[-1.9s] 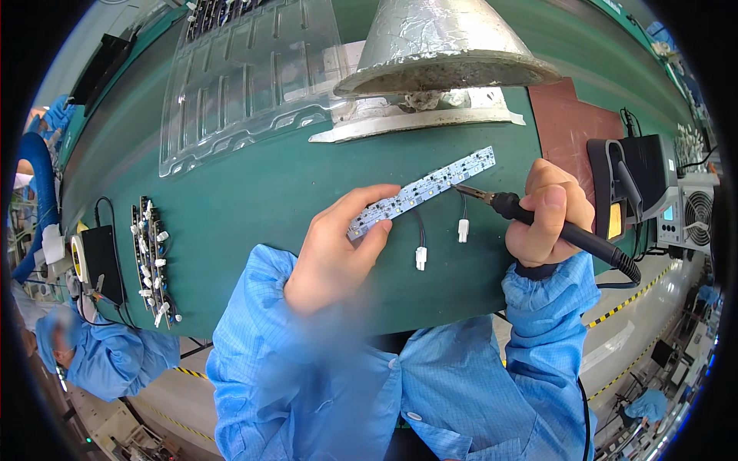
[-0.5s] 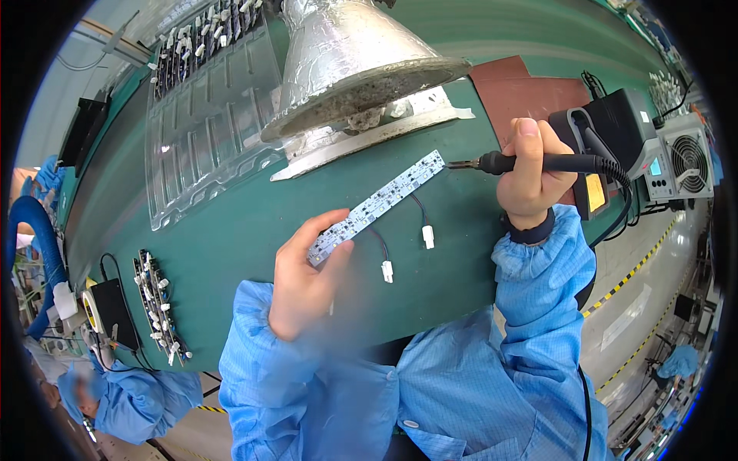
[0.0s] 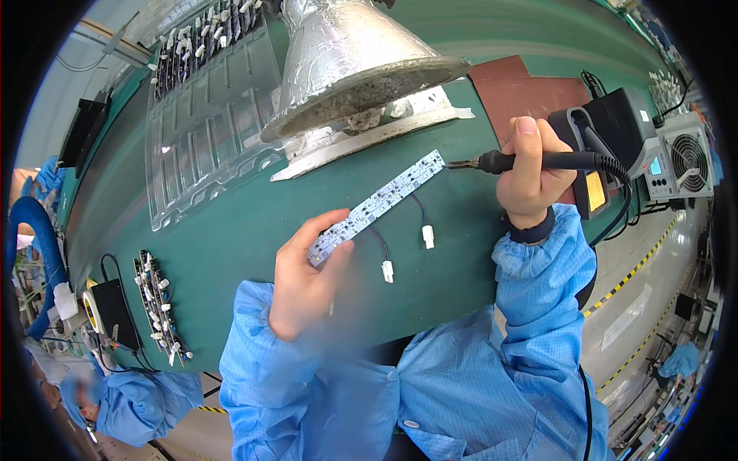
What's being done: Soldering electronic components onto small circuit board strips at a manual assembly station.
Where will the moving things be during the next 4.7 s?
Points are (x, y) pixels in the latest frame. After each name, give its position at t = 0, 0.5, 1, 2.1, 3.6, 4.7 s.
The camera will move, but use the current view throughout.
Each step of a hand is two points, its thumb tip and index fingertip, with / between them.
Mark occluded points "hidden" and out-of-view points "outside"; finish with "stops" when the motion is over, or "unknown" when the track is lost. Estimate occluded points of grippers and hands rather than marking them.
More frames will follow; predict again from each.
black soldering iron: (528, 161) (539, 142) (539, 133) (537, 131) (543, 133) (465, 242)
white circuit board strip with wired connectors: (377, 205) (352, 214) (256, 237) stops
white circuit board strip with wired connectors: hidden hidden hidden hidden (381, 242) (350, 184)
bunch of circuit board strips with connectors: (158, 308) (158, 308) (158, 308) (162, 335) (391, 284) (385, 285)
left hand: (348, 246)/(344, 218) (323, 259)/(314, 226) (223, 318)/(201, 303) (177, 342)/(160, 327) (348, 280)/(351, 249) (328, 228)/(328, 190)
right hand: (520, 122)/(504, 141) (555, 106)/(536, 127) (548, 100)/(532, 119) (542, 95)/(526, 119) (546, 96)/(523, 123) (463, 214)/(461, 223)

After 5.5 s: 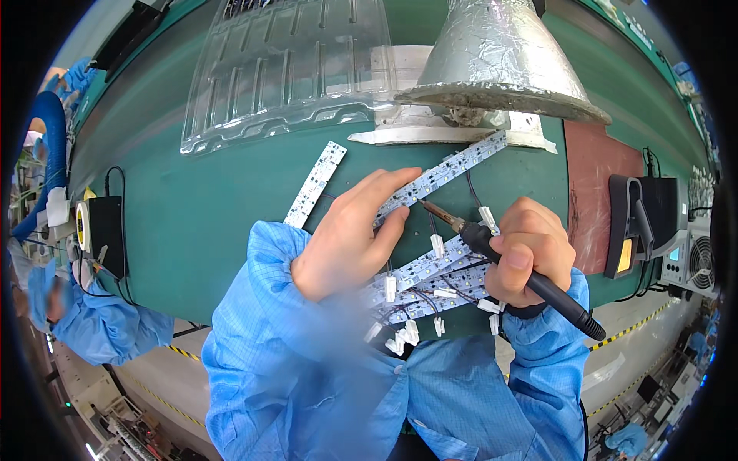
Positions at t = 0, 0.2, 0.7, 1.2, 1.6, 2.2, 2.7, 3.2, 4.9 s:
black soldering iron: (510, 260) (508, 259) (509, 261) (553, 224) (552, 219) (551, 218) (587, 211) (570, 199) (599, 191)
white circuit board strip with wired connectors: (439, 175) (438, 175) (438, 175) (436, 175) (437, 174) (437, 174) (419, 185) (422, 185) (415, 187)
left hand: (401, 212)/(415, 172) (401, 211)/(414, 172) (400, 210)/(413, 171) (398, 210)/(410, 173) (399, 211)/(411, 174) (399, 211)/(410, 174) (378, 221)/(387, 182) (377, 221)/(387, 184) (370, 231)/(369, 189)
right hand: (499, 242)/(505, 245) (500, 242)/(504, 241) (509, 246)/(506, 240) (572, 199)/(550, 210) (568, 189)/(547, 206) (566, 186)/(546, 206) (609, 183)/(584, 198) (584, 168)/(561, 183) (620, 167)/(594, 178)

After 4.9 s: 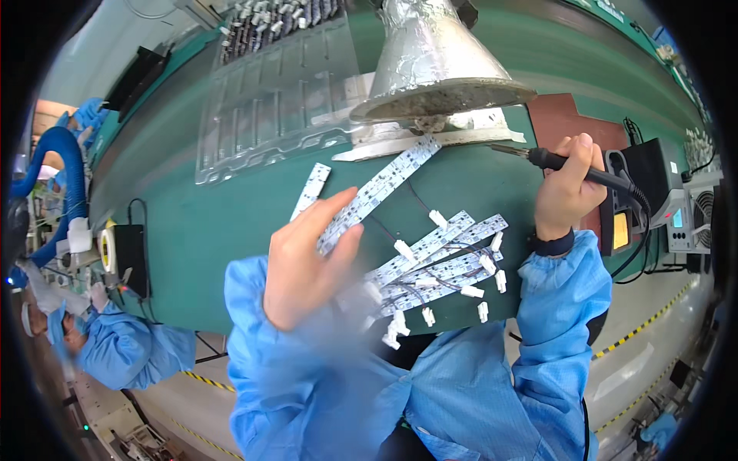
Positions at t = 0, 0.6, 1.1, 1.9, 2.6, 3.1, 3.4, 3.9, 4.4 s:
black soldering iron: (567, 166) (562, 160) (565, 167) (564, 164) (561, 164) (584, 166) (577, 186) (477, 242) (474, 239)
white circuit board strip with wired connectors: (303, 204) (283, 207) (201, 209) (332, 57) (334, 71) stops
white circuit board strip with wired connectors: (378, 189) (296, 221) (210, 210) (342, 52) (343, 68) stops
white circuit board strip with wired connectors: (417, 251) (417, 251) (417, 251) (417, 251) (413, 258) (419, 223) (415, 177) stops
left hand: (351, 233)/(346, 198) (288, 264)/(272, 232) (203, 244)/(201, 228) (347, 77)/(326, 79) (388, 280)/(377, 249) (382, 259)/(385, 235) (393, 213)/(396, 178) stops
right hand: (584, 137)/(561, 154) (574, 129)/(553, 152) (576, 136)/(557, 159) (573, 134)/(554, 156) (575, 133)/(556, 157) (603, 137)/(582, 155) (605, 161)/(581, 179) (474, 226)/(477, 228) (469, 220)/(473, 224)

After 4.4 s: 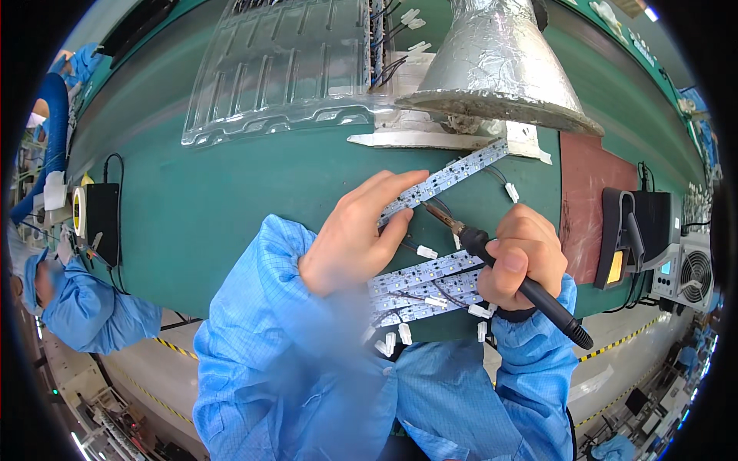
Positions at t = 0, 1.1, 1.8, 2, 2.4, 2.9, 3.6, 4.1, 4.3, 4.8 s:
black soldering iron: (505, 266) (546, 230) (543, 226) (542, 226) (580, 225) (561, 219) (558, 216) (589, 218) (585, 216) (594, 217)
white circuit board strip with wired connectors: (442, 180) (436, 180) (435, 180) (426, 183) (412, 189) (409, 187) (408, 187) (373, 186) (296, 185) (301, 194)
right hand: (508, 248)/(504, 248) (563, 204)/(541, 216) (557, 197)/(540, 215) (557, 196)/(540, 216) (606, 202)/(579, 216) (574, 189)/(553, 211) (571, 182)/(548, 203) (611, 192)/(586, 205) (604, 188)/(580, 202) (617, 191)/(591, 203)

